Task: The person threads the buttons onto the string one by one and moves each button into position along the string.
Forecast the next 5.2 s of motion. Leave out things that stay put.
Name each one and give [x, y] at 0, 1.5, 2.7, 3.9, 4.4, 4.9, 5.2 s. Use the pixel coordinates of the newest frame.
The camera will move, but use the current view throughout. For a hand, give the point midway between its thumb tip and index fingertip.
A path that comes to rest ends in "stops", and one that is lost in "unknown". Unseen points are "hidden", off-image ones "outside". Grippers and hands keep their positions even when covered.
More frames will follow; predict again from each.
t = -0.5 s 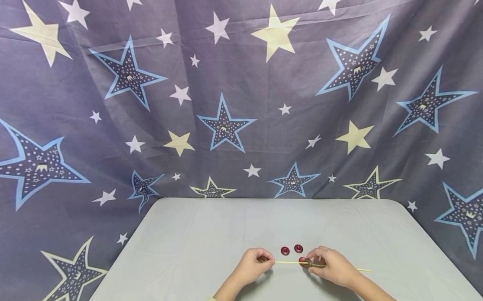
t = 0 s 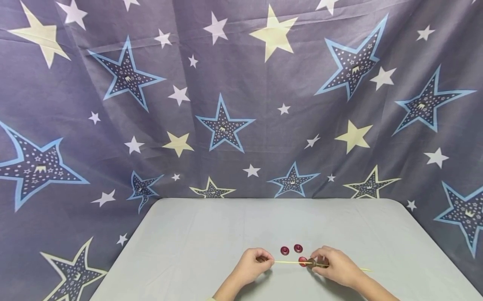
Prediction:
yellow string: [318, 264] [314, 263] [313, 265] [349, 269] stops
dark brown button: [311, 263] [318, 264] [319, 266] hidden [330, 265] [330, 265] hidden
red button: hidden [330, 264] [330, 262] [340, 267] stops
right hand: [305, 263] [313, 263] [311, 260] [283, 256] [279, 260] [282, 261] [284, 260]

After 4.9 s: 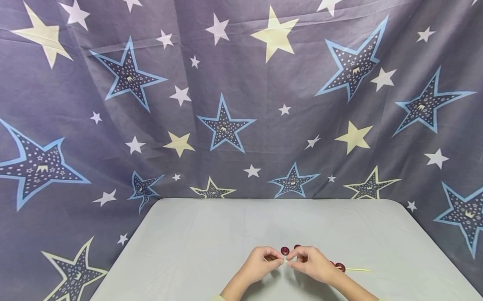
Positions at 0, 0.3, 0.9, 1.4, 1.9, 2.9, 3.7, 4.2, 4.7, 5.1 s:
yellow string: [349, 268] [349, 269] [353, 269] [354, 270] [350, 268] [356, 269] [362, 270] stops
dark brown button: [331, 265] hidden hidden hidden hidden hidden [319, 267] stops
left hand: [278, 260] [278, 258] [278, 250] [280, 250] [280, 251] [276, 250] [277, 246] [280, 248] [286, 249] [288, 251]
right hand: [283, 261] [285, 260] [295, 258] [296, 260] [294, 264] [297, 259] [298, 254] stops

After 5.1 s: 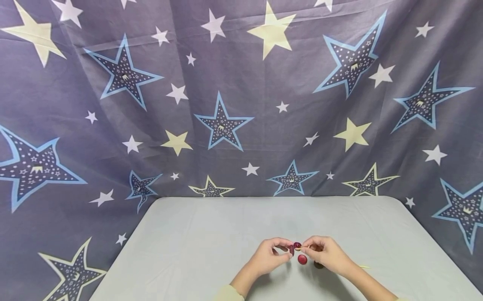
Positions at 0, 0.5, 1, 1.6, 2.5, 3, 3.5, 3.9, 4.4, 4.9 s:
yellow string: [362, 266] [360, 267] [359, 266] [358, 267] [355, 267] [355, 267] [353, 267] [353, 267] [355, 267] [303, 263]

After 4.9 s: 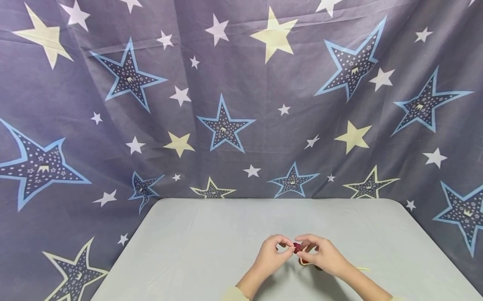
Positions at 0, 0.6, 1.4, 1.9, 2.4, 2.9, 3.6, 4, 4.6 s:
yellow string: [304, 264] [297, 250] [315, 262] [309, 261] stops
dark red button: [297, 249] [298, 253] [307, 259] [312, 263] [314, 264] [314, 265] [312, 267] stops
right hand: [291, 246] [292, 254] [302, 259] [305, 263] [307, 264] [308, 264] [306, 268] [305, 264] [294, 250]

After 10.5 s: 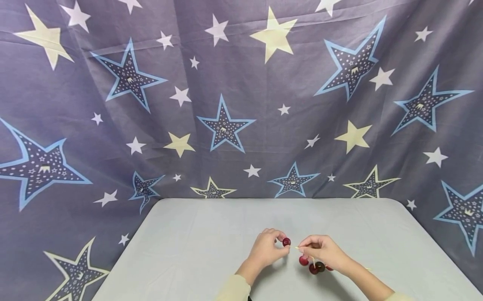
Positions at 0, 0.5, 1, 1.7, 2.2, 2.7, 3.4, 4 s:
dark red button: [286, 242] [281, 242] [275, 244] [278, 246] [284, 249] [287, 251] stops
left hand: [282, 243] [276, 243] [270, 245] [273, 246] [280, 249] [281, 251] stops

